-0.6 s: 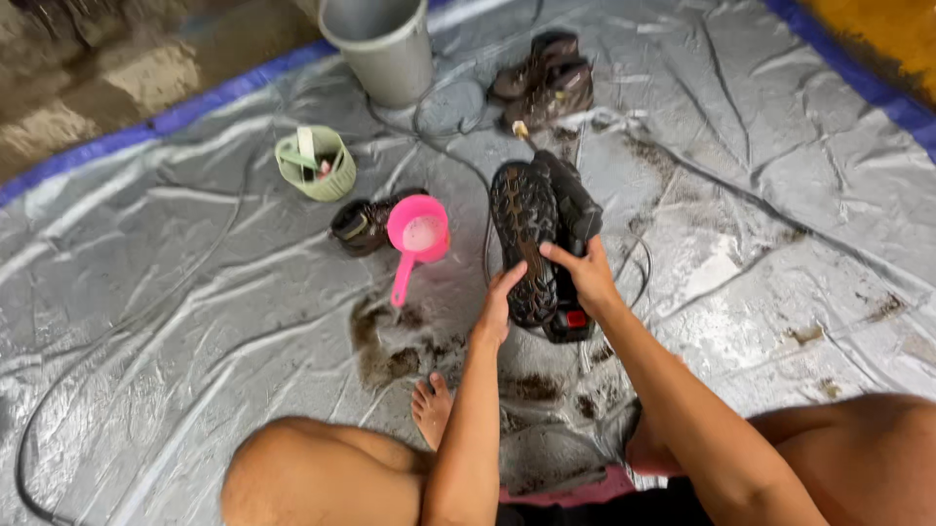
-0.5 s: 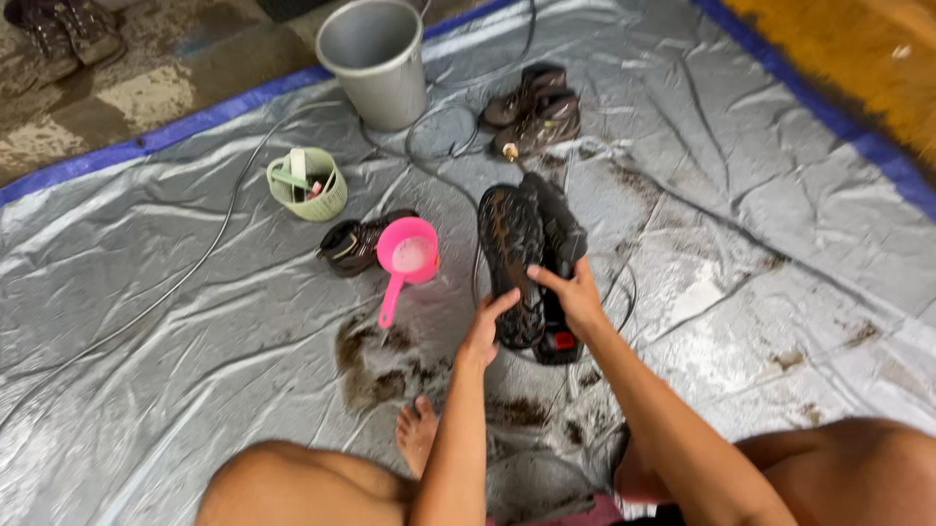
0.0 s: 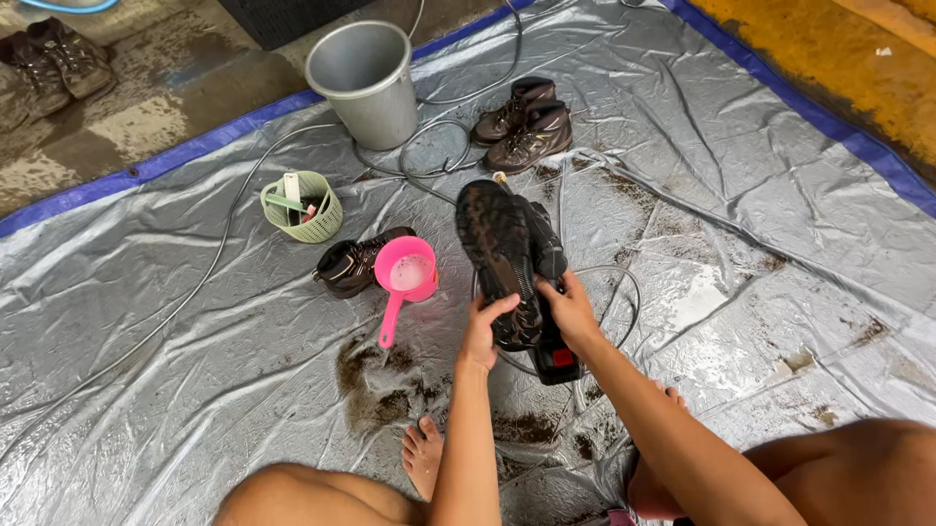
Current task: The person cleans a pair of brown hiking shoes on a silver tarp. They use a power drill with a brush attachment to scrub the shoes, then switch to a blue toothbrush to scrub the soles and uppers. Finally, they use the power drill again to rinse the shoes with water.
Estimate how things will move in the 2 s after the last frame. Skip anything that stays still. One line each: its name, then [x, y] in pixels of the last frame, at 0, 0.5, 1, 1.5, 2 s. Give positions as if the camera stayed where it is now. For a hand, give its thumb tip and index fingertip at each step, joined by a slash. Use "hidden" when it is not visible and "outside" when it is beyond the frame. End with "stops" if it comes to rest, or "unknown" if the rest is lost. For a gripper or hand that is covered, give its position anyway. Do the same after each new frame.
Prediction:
brown hiking shoe: [497, 263] [510, 260] [506, 260] [478, 217] [397, 238]
left hand: [522, 298]/[512, 282] [527, 304]/[517, 287] [512, 298]/[517, 287] [485, 276]/[446, 225] [379, 226]/[352, 195]
right hand: [525, 278]/[531, 267] [544, 284]/[542, 263] [537, 280]/[537, 259] [541, 278]/[549, 275] [526, 288]/[535, 294]

